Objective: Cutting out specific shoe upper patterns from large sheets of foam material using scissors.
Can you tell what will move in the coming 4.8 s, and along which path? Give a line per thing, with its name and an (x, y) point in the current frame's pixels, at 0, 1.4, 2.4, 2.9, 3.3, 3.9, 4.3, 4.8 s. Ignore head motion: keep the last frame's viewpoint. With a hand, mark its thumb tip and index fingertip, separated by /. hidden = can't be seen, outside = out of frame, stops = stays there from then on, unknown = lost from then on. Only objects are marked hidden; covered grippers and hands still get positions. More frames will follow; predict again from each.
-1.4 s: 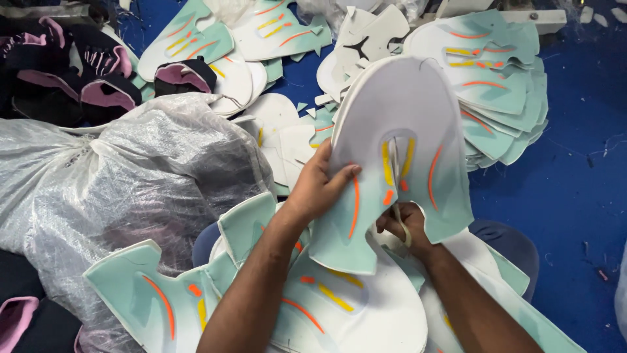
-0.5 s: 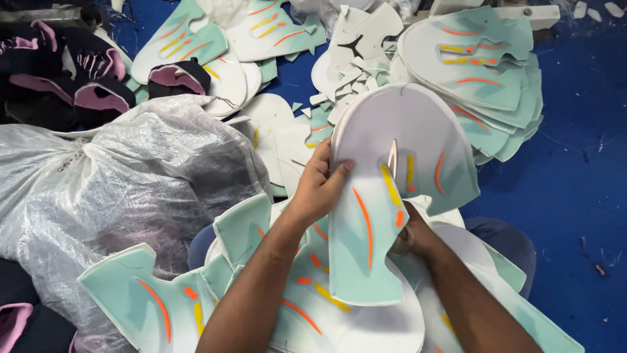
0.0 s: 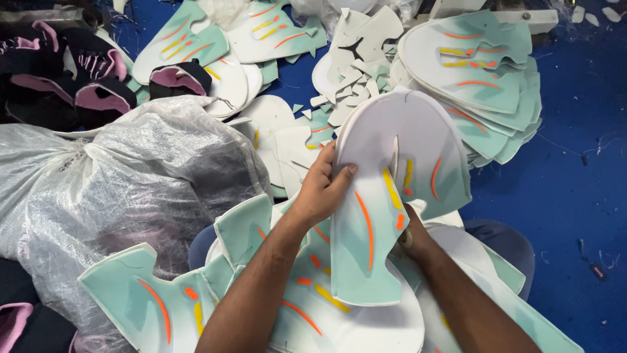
metal scissors with brass handles: (395, 167) (386, 160) (405, 231) (405, 147) (383, 159) (394, 158) (398, 170) (403, 173)
mint and white foam shoe upper: (394, 176) (418, 151) (410, 148) (403, 128) (380, 133) (390, 143) (392, 158) (401, 173)
left hand: (354, 167)/(353, 141) (345, 153)/(337, 136) (335, 149)/(329, 133) (361, 167)/(355, 152) (354, 155)/(348, 140) (366, 163)/(357, 151) (371, 170)/(366, 159) (378, 180)/(370, 168)
right hand: (380, 218)/(374, 199) (384, 221)/(381, 215) (386, 224)/(385, 217) (393, 217)/(385, 219) (389, 210)/(380, 215) (394, 244)/(388, 242) (394, 250)/(391, 246) (381, 214)/(380, 208)

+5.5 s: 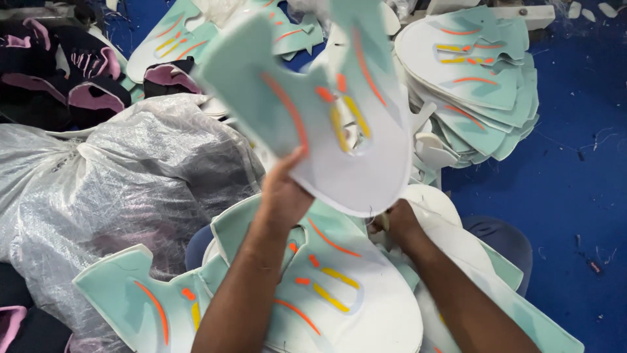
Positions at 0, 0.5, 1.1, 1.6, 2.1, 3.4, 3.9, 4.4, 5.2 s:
metal scissors with brass handles: (382, 218) (394, 181) (378, 192) (377, 188) (394, 173) (364, 179) stops
mint and white foam shoe upper: (338, 113) (341, 166) (353, 163) (352, 157) (343, 155) (476, 73) stops
left hand: (302, 151)/(323, 127) (324, 154)/(342, 162) (364, 180)/(364, 166) (351, 168)/(358, 173) (311, 157)/(353, 154) outside unknown
right hand: (374, 203)/(372, 198) (384, 210)/(380, 199) (367, 225)/(368, 220) (364, 215)/(368, 221) (377, 199)/(375, 204) (368, 204)/(375, 207) (366, 206)/(373, 211) (371, 204)/(380, 211) (368, 202)/(376, 210)

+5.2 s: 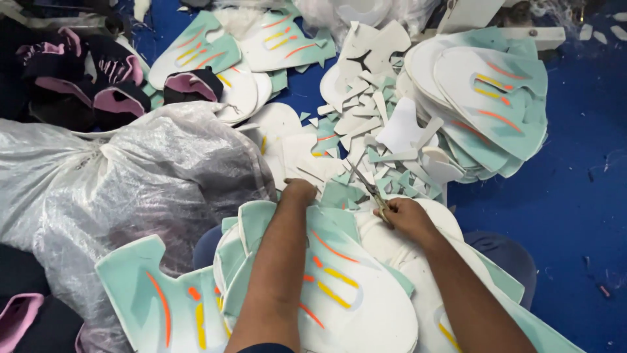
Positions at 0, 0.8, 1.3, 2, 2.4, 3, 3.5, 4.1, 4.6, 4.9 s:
metal scissors with brass handles: (371, 188) (403, 204) hidden hidden hidden (392, 174) (396, 159) (387, 185) (375, 196) (374, 194)
mint and white foam shoe upper: (312, 157) (369, 164) (418, 199) (426, 196) (392, 158) (353, 121) (358, 127) (372, 143) (370, 146) (367, 144)
left hand: (312, 188)/(307, 186) (327, 168)/(329, 159) (348, 206)/(366, 198) (376, 198)/(369, 187) (367, 187)/(370, 177) (336, 159)/(337, 146) (343, 163)/(344, 149) (337, 165)/(338, 151) (323, 157)/(304, 120) (321, 155)/(300, 119)
right hand: (375, 211)/(382, 220) (392, 192)/(388, 201) (389, 202)/(384, 205) (391, 209)/(386, 205) (391, 207)/(385, 200) (382, 211)/(372, 205) (379, 226)/(372, 201) (377, 226)/(372, 214) (369, 240)/(364, 232) (364, 234)/(369, 236)

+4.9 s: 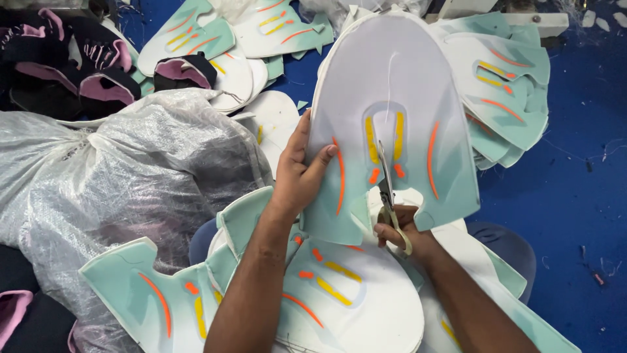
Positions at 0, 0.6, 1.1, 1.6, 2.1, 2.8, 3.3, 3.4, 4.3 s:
metal scissors with brass handles: (386, 188) (393, 189) (388, 209) (399, 166) (399, 157) (381, 169) (386, 170) (386, 170) (397, 159)
mint and white foam shoe upper: (386, 137) (398, 150) (381, 168) (399, 182) (409, 177) (412, 160) (416, 162) (416, 162) (426, 148)
left hand: (334, 149)/(312, 110) (353, 160)/(333, 118) (338, 151)/(336, 135) (362, 165)/(361, 141) (357, 156)/(355, 147) (341, 151)/(334, 127) (350, 157)/(347, 137) (349, 157)/(346, 137) (354, 154)/(348, 133)
right hand: (376, 230)/(380, 232) (382, 220)/(383, 222) (383, 228)/(380, 227) (388, 224)/(377, 201) (383, 214)/(377, 204) (383, 233)/(378, 233) (383, 232)/(378, 209) (384, 230)/(378, 209) (390, 224)/(386, 219)

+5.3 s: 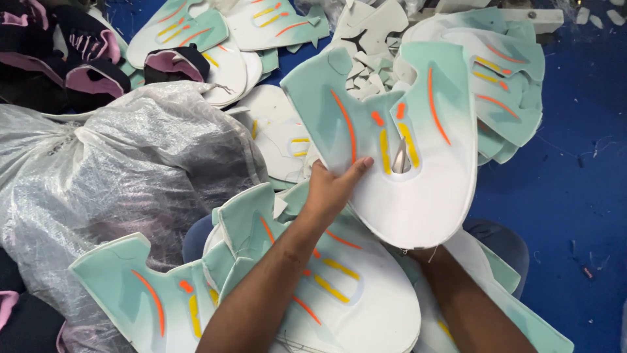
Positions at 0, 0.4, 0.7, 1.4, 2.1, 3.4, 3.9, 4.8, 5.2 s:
metal scissors with brass handles: (401, 161) (394, 154) (409, 166) (400, 170) (437, 170) (385, 188) (408, 167) (372, 187) (366, 187)
mint and white foam shoe upper: (394, 142) (391, 140) (402, 163) (397, 172) (350, 163) (356, 165) (347, 162) (504, 86) (504, 86)
left hand: (368, 159)/(357, 146) (367, 157)/(359, 147) (380, 169)/(372, 156) (375, 176)/(372, 167) (331, 163)/(364, 156) (375, 183)/(376, 165) (316, 148)/(368, 147) (340, 151)/(333, 139) (363, 214)/(347, 187)
right hand: (399, 218)/(381, 214) (400, 215)/(384, 213) (409, 248)/(394, 245) (402, 202)/(388, 202) (413, 182)/(409, 192) (373, 219)/(379, 220) (395, 186)/(387, 198) (374, 201)/(372, 207) (370, 211)/(379, 221)

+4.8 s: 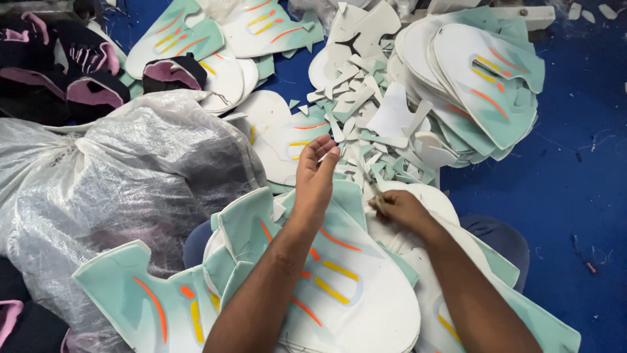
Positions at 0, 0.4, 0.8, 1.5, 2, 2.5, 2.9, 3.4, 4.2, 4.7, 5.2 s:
metal scissors with brass handles: (372, 184) (366, 184) (374, 186) (374, 190) (375, 188) (395, 161) (412, 156) (432, 148) (431, 151) (405, 162) (411, 158)
mint and white foam shoe upper: (292, 146) (292, 146) (292, 146) (292, 146) (360, 147) (414, 104) (370, 138) (333, 103) (408, 124) (363, 111) (402, 120)
left hand: (337, 150)/(330, 138) (363, 212)/(347, 185) (364, 217)/(349, 210) (314, 162)/(294, 175) (286, 154)/(277, 185) (336, 127)/(329, 120) (283, 146)/(312, 126) (326, 161)/(326, 133) (360, 176)/(367, 148) (333, 150)/(330, 135) (358, 154)/(353, 140)
right hand: (375, 198)/(374, 204) (371, 209)/(381, 218) (378, 209)/(386, 217) (384, 214)/(392, 222) (384, 212)/(392, 221) (395, 192)/(395, 192) (405, 186)/(401, 180) (416, 174)/(414, 175) (419, 181)/(415, 176) (403, 226)/(392, 200) (410, 218)/(399, 206)

